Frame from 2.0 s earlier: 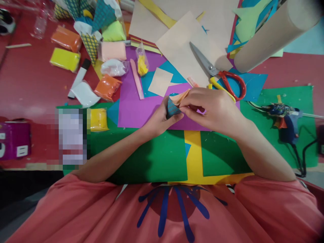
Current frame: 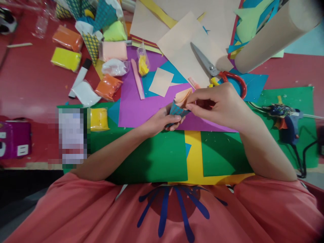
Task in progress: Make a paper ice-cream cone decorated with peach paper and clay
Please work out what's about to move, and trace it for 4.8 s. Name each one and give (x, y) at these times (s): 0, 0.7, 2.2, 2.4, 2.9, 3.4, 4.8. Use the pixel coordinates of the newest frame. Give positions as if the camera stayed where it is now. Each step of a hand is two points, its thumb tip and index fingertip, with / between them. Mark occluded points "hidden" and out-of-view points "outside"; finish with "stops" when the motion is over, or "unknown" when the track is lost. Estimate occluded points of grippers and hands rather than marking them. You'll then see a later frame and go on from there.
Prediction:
left hand: (186, 119)/(180, 113) (184, 116)/(179, 111) (178, 112)/(181, 114) (179, 113)/(180, 114) (178, 112)/(179, 115) (180, 116)/(176, 100) (178, 117)/(176, 97)
right hand: (186, 104)/(182, 110) (182, 106)/(181, 112) (186, 106)/(179, 111) (187, 106)/(180, 111) (185, 107)/(182, 113) (194, 100)/(190, 104) (194, 96)/(181, 96)

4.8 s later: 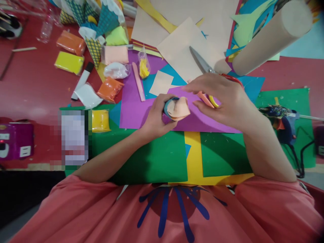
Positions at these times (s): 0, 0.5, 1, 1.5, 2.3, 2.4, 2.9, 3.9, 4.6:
teal paper ice-cream cone with peach swirl: (176, 109) (177, 105) (176, 102) (176, 105) (178, 106) (178, 106) (175, 103) (174, 103) (175, 109)
left hand: (178, 118)/(175, 98) (174, 113)/(173, 97) (177, 113)/(173, 92) (179, 112)/(175, 97) (177, 113)/(177, 100) (177, 113)/(176, 99) (180, 113)/(176, 97) (179, 113)/(172, 95) (179, 116)/(172, 97)
right hand: (193, 98)/(180, 98) (185, 99)/(182, 101) (184, 96)/(182, 101) (180, 100)/(180, 106) (181, 104)/(180, 104) (181, 103)/(179, 102) (181, 104)/(180, 110) (181, 108)/(179, 113) (185, 106)/(183, 109)

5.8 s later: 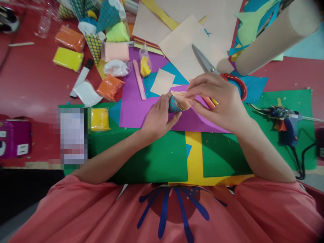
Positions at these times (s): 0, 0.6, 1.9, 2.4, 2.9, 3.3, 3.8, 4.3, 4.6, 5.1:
right hand: (188, 98)/(182, 101) (182, 103)/(182, 108) (184, 104)/(182, 112) (183, 105)/(180, 112) (182, 106)/(180, 112) (180, 109)/(181, 113) (185, 104)/(179, 106) (184, 104)/(177, 108) (185, 105)/(176, 109) (182, 106)/(180, 112)

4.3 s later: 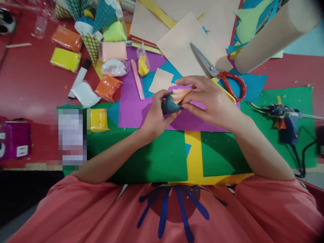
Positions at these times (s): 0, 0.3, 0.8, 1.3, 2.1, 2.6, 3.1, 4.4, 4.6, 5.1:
teal paper ice-cream cone with peach swirl: (174, 101) (174, 101) (174, 101) (174, 99) (190, 110) (185, 115) (182, 117) (181, 126) stops
left hand: (179, 114)/(169, 91) (179, 114)/(170, 91) (179, 113)/(170, 92) (178, 112)/(171, 89) (180, 117)/(183, 95) (179, 117)/(181, 116) (178, 113)/(178, 113) (177, 123)/(177, 122) (178, 123)/(179, 119) (177, 114)/(179, 111)
right hand: (182, 104)/(176, 107) (183, 104)/(174, 108) (181, 105)/(178, 111) (178, 106)/(175, 97) (183, 118)/(181, 94) (182, 121)/(179, 104) (180, 121)/(180, 107) (181, 129)/(177, 116) (181, 129)/(178, 118) (179, 129)/(175, 116)

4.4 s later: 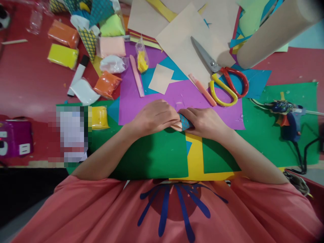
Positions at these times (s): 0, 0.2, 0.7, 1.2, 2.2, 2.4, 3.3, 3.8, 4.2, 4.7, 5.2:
teal paper ice-cream cone with peach swirl: (182, 123) (182, 123) (181, 122) (190, 112) (178, 109) (177, 108) (176, 118) (179, 112) (179, 113) (177, 110) (177, 107)
left hand: (178, 120)/(177, 119) (178, 120)/(180, 116) (178, 111)/(180, 108) (185, 123)/(189, 99) (181, 122)/(179, 95) (180, 118)/(179, 96) (184, 125)/(182, 110) (173, 117)/(180, 102) (170, 118)/(177, 106) (169, 114)/(175, 102) (181, 114)/(175, 98)
right hand: (182, 126)/(177, 114) (182, 126)/(178, 115) (180, 126)/(176, 113) (182, 115)/(177, 93) (185, 112)/(176, 100) (195, 107)/(185, 101) (192, 120)/(185, 118) (186, 113)/(182, 112) (182, 114)/(180, 116) (178, 114)/(178, 117) (192, 112)/(192, 99)

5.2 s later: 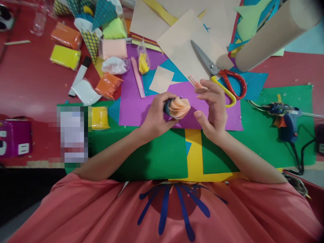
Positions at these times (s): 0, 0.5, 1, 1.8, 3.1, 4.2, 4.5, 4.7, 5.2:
teal paper ice-cream cone with peach swirl: (177, 108) (177, 112) (180, 115) (174, 108) (183, 112) (186, 106) (184, 120) (183, 120) (182, 126)
left hand: (180, 115)/(175, 99) (180, 119)/(179, 103) (179, 119)/(184, 104) (180, 119)/(174, 97) (190, 124)/(184, 106) (182, 121)/(181, 102) (171, 113)/(184, 97) (177, 111)/(188, 110) (178, 116)/(190, 122)
right hand: (192, 113)/(192, 100) (187, 118)/(182, 106) (191, 111)/(184, 108) (192, 113)/(181, 106) (194, 114)/(191, 82) (185, 114)/(179, 100) (184, 131)/(175, 116) (178, 131)/(175, 116) (171, 138)/(169, 122)

